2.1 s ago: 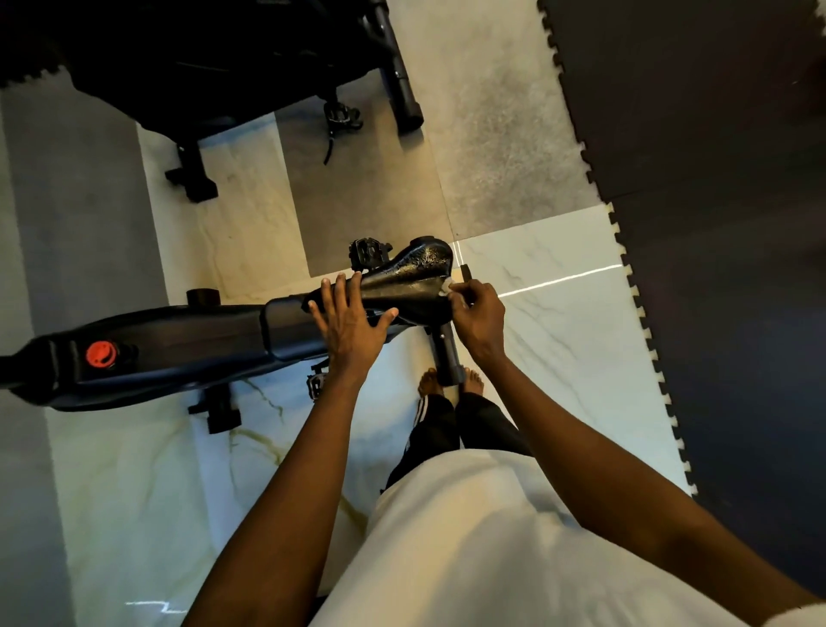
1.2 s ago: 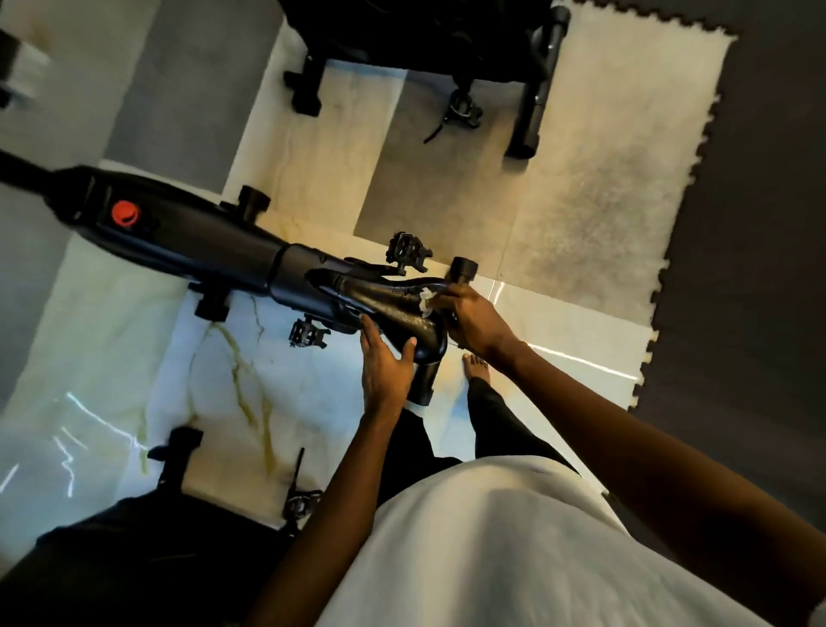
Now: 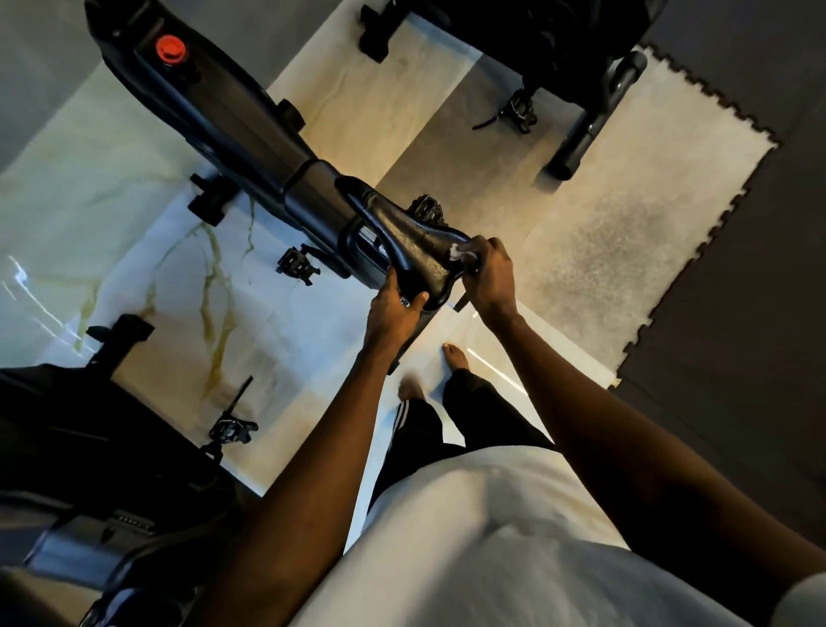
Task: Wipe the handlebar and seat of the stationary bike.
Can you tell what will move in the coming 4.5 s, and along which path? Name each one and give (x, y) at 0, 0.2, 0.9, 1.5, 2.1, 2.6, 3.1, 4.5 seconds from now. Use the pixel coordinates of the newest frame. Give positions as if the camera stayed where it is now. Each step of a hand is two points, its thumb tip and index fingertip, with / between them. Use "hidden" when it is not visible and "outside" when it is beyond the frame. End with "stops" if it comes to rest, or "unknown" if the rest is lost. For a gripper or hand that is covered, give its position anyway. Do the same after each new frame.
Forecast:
small crumpled white wipe: (457, 253) (440, 257) (436, 225) (416, 222) (476, 240) (469, 251) (453, 279) outside
left hand: (425, 295)/(395, 267) (429, 295)/(395, 267) (442, 282)/(401, 259) (441, 279)/(397, 263) (439, 279)/(395, 267) (428, 283)/(395, 268) (417, 289)/(394, 270) outside
right hand: (466, 264)/(464, 251) (445, 265)/(440, 259) (446, 226)/(438, 223) (427, 222)/(415, 220) (486, 245)/(481, 242) (479, 261)/(471, 257) (465, 285)/(461, 283) outside

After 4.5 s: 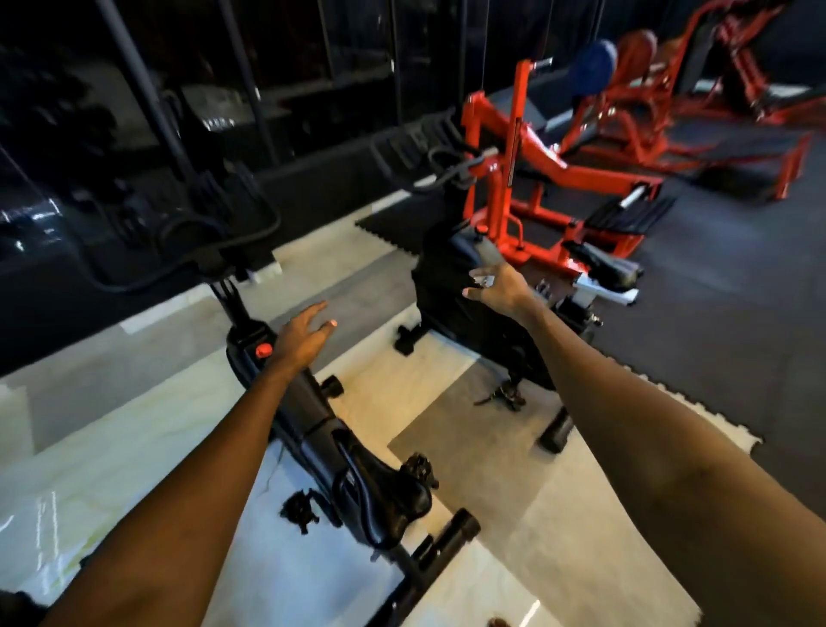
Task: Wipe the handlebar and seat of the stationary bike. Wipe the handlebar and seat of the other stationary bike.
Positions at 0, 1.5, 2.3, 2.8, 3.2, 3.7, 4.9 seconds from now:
small crumpled white wipe: (487, 279) (502, 80) (455, 152) (448, 173) (438, 174) (431, 178) (419, 182)
left hand: (334, 327)/(327, 309) (411, 104)/(404, 87) (410, 169)/(409, 164) (413, 185)/(411, 183) (413, 187)/(412, 188) (411, 189)/(414, 186) (405, 191)/(410, 185)
right hand: (464, 293)/(472, 279) (498, 89)/(495, 83) (459, 158)/(454, 154) (449, 176)/(444, 175) (441, 176)/(437, 175) (433, 181)/(431, 177) (421, 185)/(420, 183)

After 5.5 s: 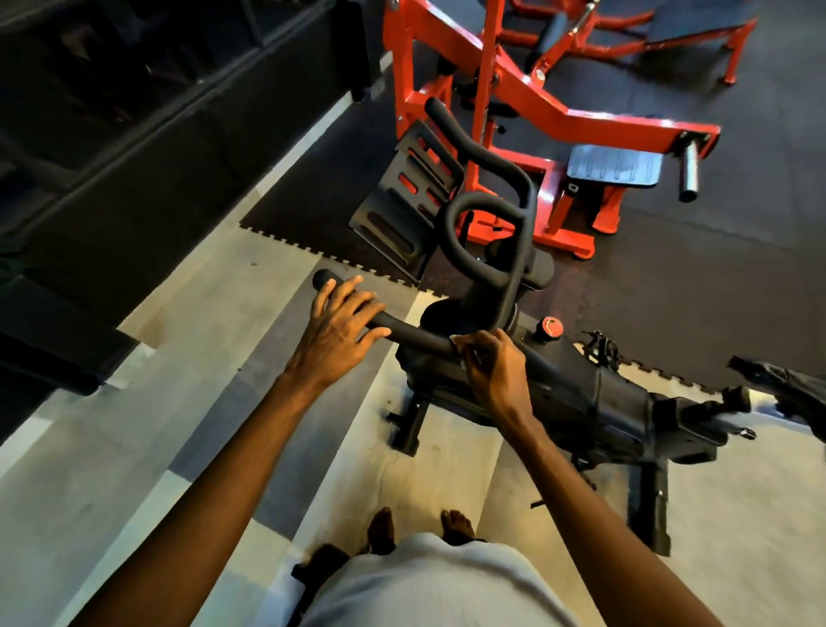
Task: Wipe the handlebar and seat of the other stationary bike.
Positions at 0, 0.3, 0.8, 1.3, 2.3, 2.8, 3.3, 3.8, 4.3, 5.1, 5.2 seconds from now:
small crumpled white wipe: (456, 341) (454, 342) (440, 347) (438, 345) (416, 335) (410, 339) (401, 340) (390, 330) (391, 327) (381, 321) (382, 315)
left hand: (382, 327)/(376, 304) (380, 335)/(383, 309) (372, 334)/(378, 306) (373, 334)/(378, 305) (355, 322)/(349, 283) (352, 320)/(351, 284) (342, 307)/(341, 268) (335, 296)/(333, 261) (325, 285)/(332, 262) stops
right hand: (463, 353)/(461, 345) (460, 352)/(461, 341) (439, 357)/(439, 343) (440, 352)/(439, 339) (419, 351)/(421, 333) (413, 349)/(415, 334) (406, 351)/(403, 339) (403, 345)/(396, 321) (400, 341)/(398, 316) (387, 329)/(385, 310) (392, 323)/(388, 306)

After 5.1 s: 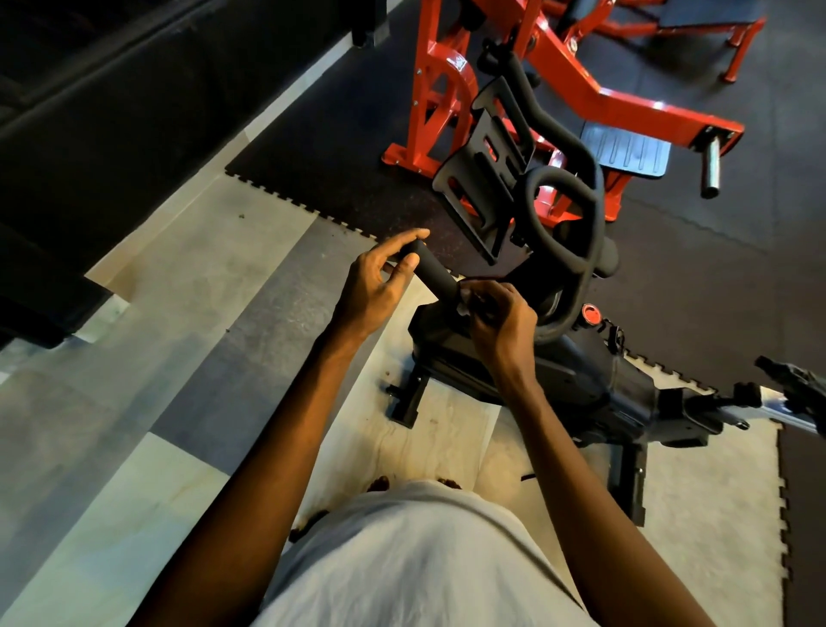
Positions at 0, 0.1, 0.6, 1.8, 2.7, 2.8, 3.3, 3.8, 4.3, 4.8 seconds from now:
small crumpled white wipe: (465, 300) (465, 294) (455, 314) (430, 257) (539, 316) (557, 308) (587, 298) (588, 274) (589, 282) (587, 273)
left hand: (412, 257)/(421, 232) (414, 258)/(422, 235) (396, 256)/(398, 235) (400, 252)/(401, 234) (486, 321)/(484, 295) (497, 320)/(492, 294) (553, 327)/(542, 316) (563, 332)/(549, 307) (573, 318)/(557, 293) (583, 307)/(559, 279)
right hand: (470, 309)/(470, 289) (477, 303)/(472, 284) (460, 335)/(461, 316) (437, 248)/(433, 240) (549, 330)/(546, 315) (559, 323)/(559, 308) (590, 314)/(591, 299) (593, 285)/(592, 273) (597, 289)/(589, 280) (596, 282)/(589, 273)

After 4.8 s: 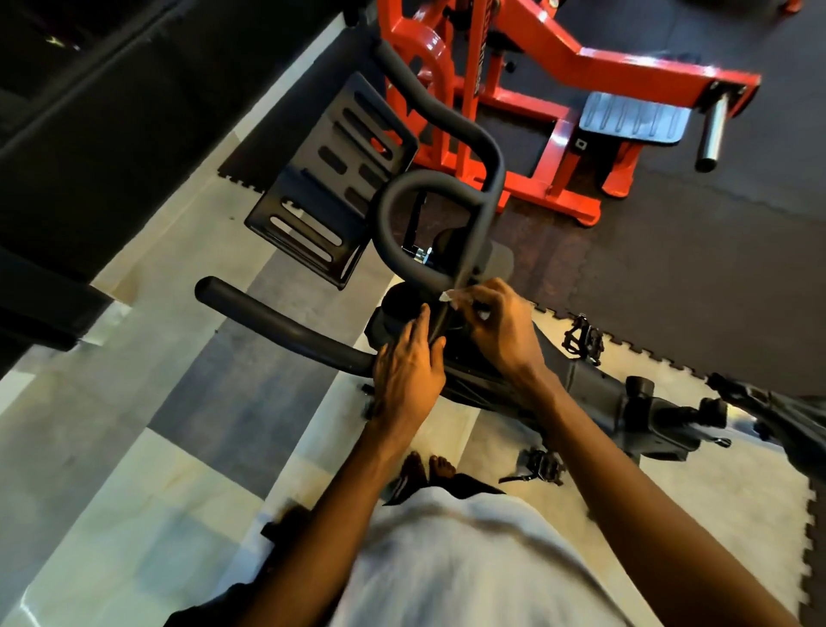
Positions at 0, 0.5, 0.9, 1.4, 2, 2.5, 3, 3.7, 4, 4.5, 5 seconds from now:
small crumpled white wipe: (449, 296) (450, 286) (423, 273) (401, 269) (406, 268) (378, 237) (385, 202) (384, 200) (428, 179) (451, 183) (476, 194)
left hand: (440, 335)/(421, 303) (447, 330)/(425, 301) (442, 330)/(407, 312) (441, 329)/(418, 320) (442, 311)/(407, 304) (432, 297)/(390, 275) (425, 268)/(381, 246) (418, 250)/(372, 232) (417, 255)/(378, 231) (430, 253)/(409, 230) (476, 256)/(441, 249)
right hand: (460, 306)/(452, 296) (463, 294)/(452, 283) (435, 279)/(418, 275) (412, 272)/(398, 269) (419, 263)/(404, 263) (390, 238)/(378, 233) (396, 204)/(384, 198) (395, 202)/(382, 196) (436, 171)/(425, 170) (466, 179)/(453, 180) (488, 192)/(476, 192)

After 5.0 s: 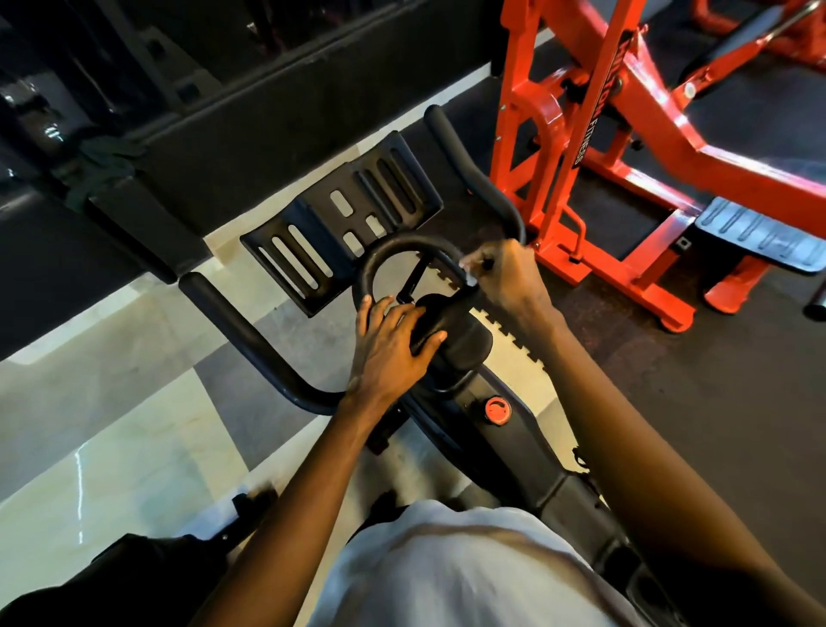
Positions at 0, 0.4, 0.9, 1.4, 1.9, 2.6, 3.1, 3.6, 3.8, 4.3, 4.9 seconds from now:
small crumpled white wipe: (467, 270) (474, 287) (462, 311) (458, 300) (473, 333) (480, 365) (429, 298) (478, 272) (482, 278) (494, 269) (510, 255)
left hand: (437, 330)/(417, 310) (438, 330)/(420, 312) (430, 342)/(416, 321) (427, 342)/(415, 322) (421, 354)/(408, 327) (428, 351)/(411, 329) (422, 347)/(398, 308) (447, 325)/(436, 286) (463, 313)/(457, 282) (477, 303)/(475, 263) (500, 281)/(482, 265)
right hand: (480, 271)/(468, 268) (479, 289)/(471, 283) (472, 314)/(461, 302) (467, 303)/(453, 295) (476, 342)/(465, 333) (477, 372)/(483, 368) (438, 300)/(424, 300) (482, 272)/(477, 265) (480, 279)/(484, 276) (498, 277)/(498, 270) (518, 259)/(516, 254)

